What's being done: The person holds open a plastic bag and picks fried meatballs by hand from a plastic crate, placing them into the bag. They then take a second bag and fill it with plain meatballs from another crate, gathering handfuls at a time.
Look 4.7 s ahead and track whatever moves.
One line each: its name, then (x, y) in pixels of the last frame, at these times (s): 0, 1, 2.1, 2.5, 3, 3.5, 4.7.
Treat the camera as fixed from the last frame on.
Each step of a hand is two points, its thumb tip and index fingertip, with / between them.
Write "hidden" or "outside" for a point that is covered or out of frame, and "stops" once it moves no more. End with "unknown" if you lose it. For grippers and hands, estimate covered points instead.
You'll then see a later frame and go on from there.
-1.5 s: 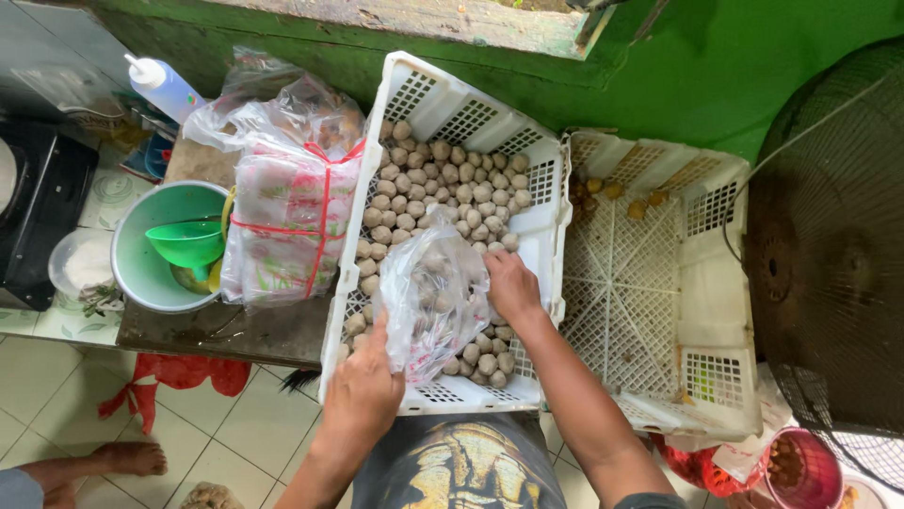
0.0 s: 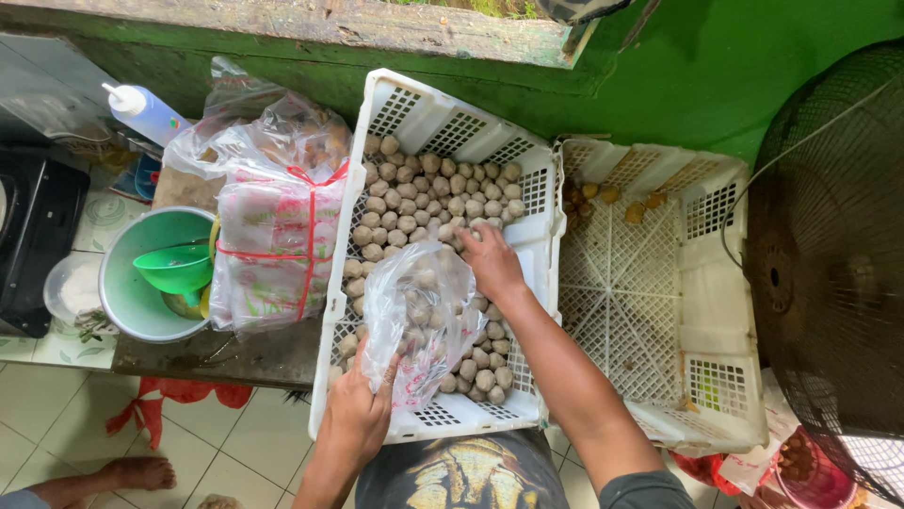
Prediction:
clear plastic bag with red print: (420, 318) (416, 318) (411, 327) (405, 326) (433, 308) (451, 386) (444, 386)
handful of grey meatballs: hidden hidden hidden (467, 286) (415, 309) hidden hidden
left hand: (394, 362)/(374, 327) (394, 357)/(382, 331) (376, 346)/(391, 341) (377, 343)/(387, 315) (374, 330)/(363, 294) (408, 376)/(390, 329) (396, 384)/(397, 337)
right hand: (466, 256)/(455, 229) (470, 270)/(465, 249) (491, 301)/(486, 277) (469, 287)/(462, 279) (498, 313)/(491, 310) (528, 258)/(537, 231) (491, 298)/(485, 285)

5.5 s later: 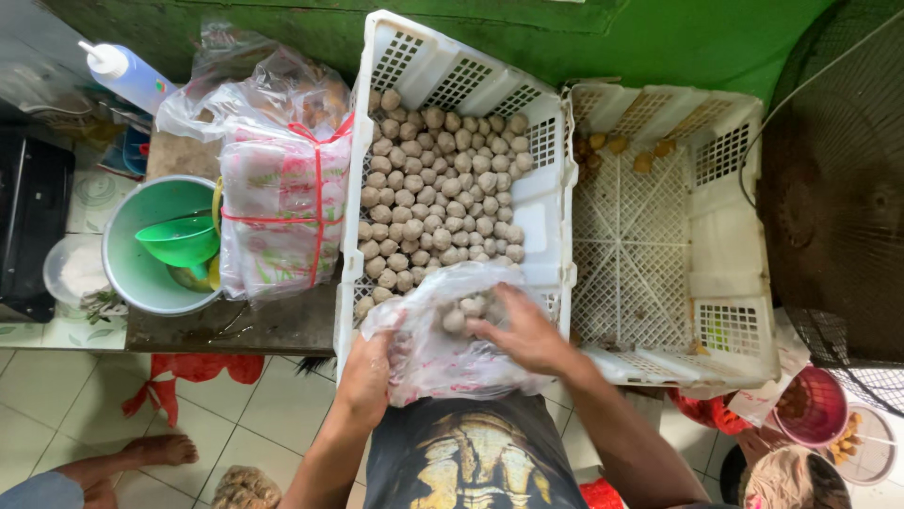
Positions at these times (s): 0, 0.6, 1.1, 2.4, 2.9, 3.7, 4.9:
handful of grey meatballs: hidden hidden hidden (529, 280) (464, 332) hidden hidden
left hand: (397, 316)/(412, 306) (417, 319)/(433, 306) (399, 328)/(424, 320) (390, 330)/(405, 313) (390, 318)/(401, 313) (403, 320)/(415, 307) (400, 348)/(410, 334)
right hand: (474, 316)/(490, 283) (519, 265)/(521, 242) (501, 237)/(516, 214) (552, 248)/(511, 243) (498, 306)/(475, 312) (594, 281)/(595, 274) (451, 264)/(459, 232)

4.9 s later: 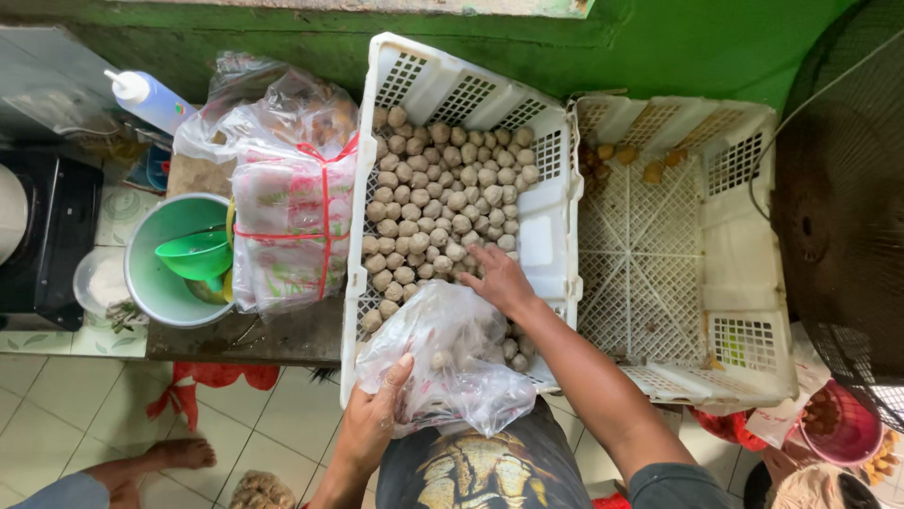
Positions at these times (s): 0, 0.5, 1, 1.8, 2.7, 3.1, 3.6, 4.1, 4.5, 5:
clear plastic bag with red print: (445, 356) (446, 355) (446, 358) (457, 358) (475, 356) (467, 359) (464, 358) (466, 359) (462, 361) (470, 358)
handful of grey meatballs: hidden (521, 269) (466, 342) hidden hidden hidden hidden hidden hidden hidden
left hand: (406, 361)/(417, 346) (407, 362)/(421, 341) (393, 376)/(412, 359) (412, 408)/(411, 370) (438, 421)/(446, 390) (402, 375)/(423, 347) (398, 382)/(417, 355) (397, 377)/(415, 352) (398, 379)/(414, 354) (410, 366)/(432, 340)
right hand: (460, 276)/(468, 243) (565, 231)/(514, 233) (482, 322)/(477, 314) (508, 277)/(505, 266) (518, 336)/(517, 308) (504, 191)/(513, 181) (444, 215)/(471, 179) (451, 240)/(442, 209) (449, 236)/(437, 212) (568, 213)/(521, 217)

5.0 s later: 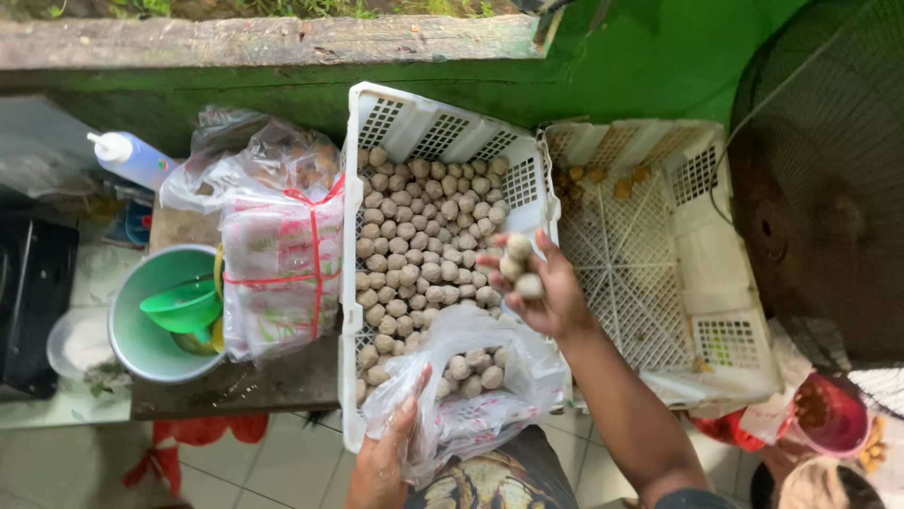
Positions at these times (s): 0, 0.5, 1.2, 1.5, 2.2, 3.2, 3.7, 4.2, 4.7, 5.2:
clear plastic bag with red print: (466, 385) (443, 391) (456, 390) (438, 389) (446, 394) (446, 390) (427, 381) (431, 391) stops
handful of grey meatballs: hidden hidden hidden hidden hidden (497, 228) (447, 374) hidden hidden hidden
left hand: (408, 399)/(427, 370) (388, 401)/(402, 370) (400, 397)/(416, 365) (379, 402)/(401, 374) (374, 415)/(393, 389) (385, 403)/(406, 377) (389, 381)/(414, 350) (364, 407)/(387, 377) (368, 403)/(386, 374) (371, 403)/(396, 374)
right hand: (546, 234)/(503, 242) (479, 288)/(477, 308) (475, 352)/(459, 336) (473, 257)/(471, 266) (441, 231)/(446, 202) (522, 209)/(489, 199) (463, 356)/(437, 347) (460, 284)/(480, 245) (466, 296)/(471, 271) (514, 245)/(484, 242)

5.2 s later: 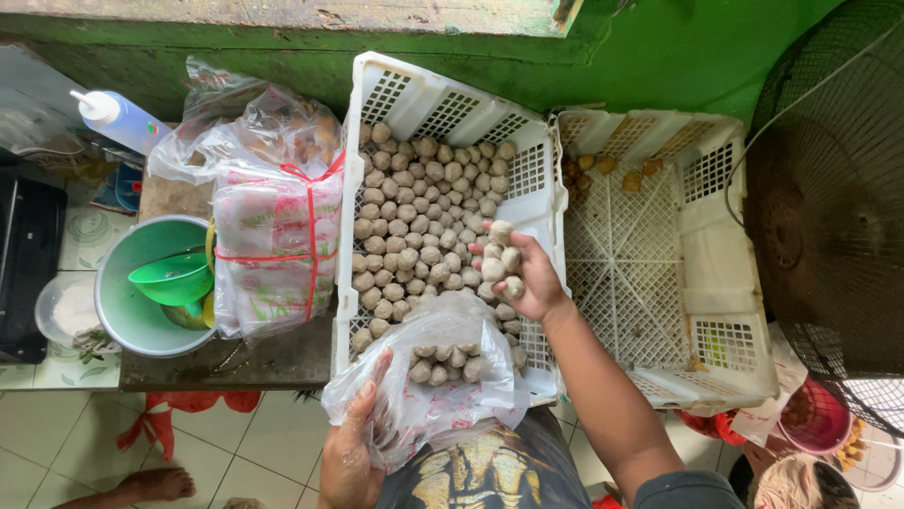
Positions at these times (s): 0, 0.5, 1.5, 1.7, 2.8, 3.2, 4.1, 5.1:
clear plastic bag with red print: (428, 378) (419, 367) (414, 383) (405, 386) (417, 373) (408, 377) (414, 387) (427, 376)
handful of grey meatballs: (500, 259) (481, 392) hidden hidden hidden hidden hidden hidden
left hand: (363, 387)/(389, 358) (390, 368)/(414, 335) (340, 396)/(363, 365) (329, 400)/(353, 370) (377, 376)/(399, 342) (331, 393)/(355, 363) (338, 409)/(361, 377) (367, 379)/(395, 349)
right hand: (517, 234)/(487, 228) (486, 338)/(434, 353) (486, 324)/(471, 297) (495, 337)/(474, 311) (506, 313)/(447, 326) (501, 325)/(499, 320) (435, 266)/(450, 220) (562, 249)/(504, 244)

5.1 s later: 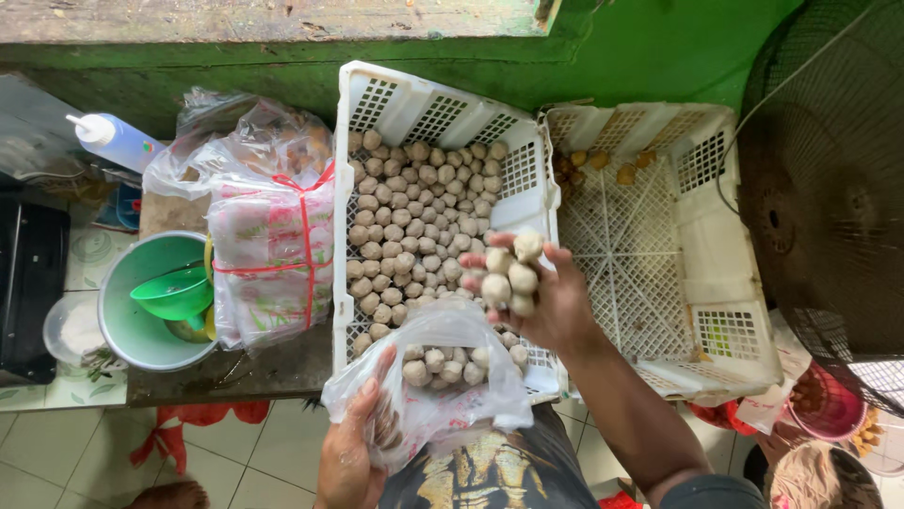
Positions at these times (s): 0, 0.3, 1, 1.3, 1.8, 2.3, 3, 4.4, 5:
clear plastic bag with red print: (427, 379) (411, 373) (412, 393) (415, 386) (422, 375) (405, 395) (406, 390) (409, 387) (414, 382)
handful of grey meatballs: (511, 273) (432, 362) hidden hidden hidden hidden hidden hidden hidden
handful of grey meatballs: hidden hidden hidden (464, 248) (510, 298) hidden hidden hidden hidden
left hand: (367, 384)/(394, 353) (366, 371)/(395, 338) (337, 414)/(363, 381) (343, 400)/(367, 370) (367, 379)/(393, 343) (327, 420)/(345, 385) (332, 407)/(352, 376) (342, 426)/(352, 382) (348, 417)/(357, 378)
right hand: (553, 246)/(496, 243) (446, 356)/(444, 317) (446, 262)/(460, 228) (453, 246)/(460, 225) (528, 257)/(478, 258) (516, 264)/(499, 267) (448, 297)/(440, 277) (496, 321)/(499, 305) (429, 255)/(429, 262)

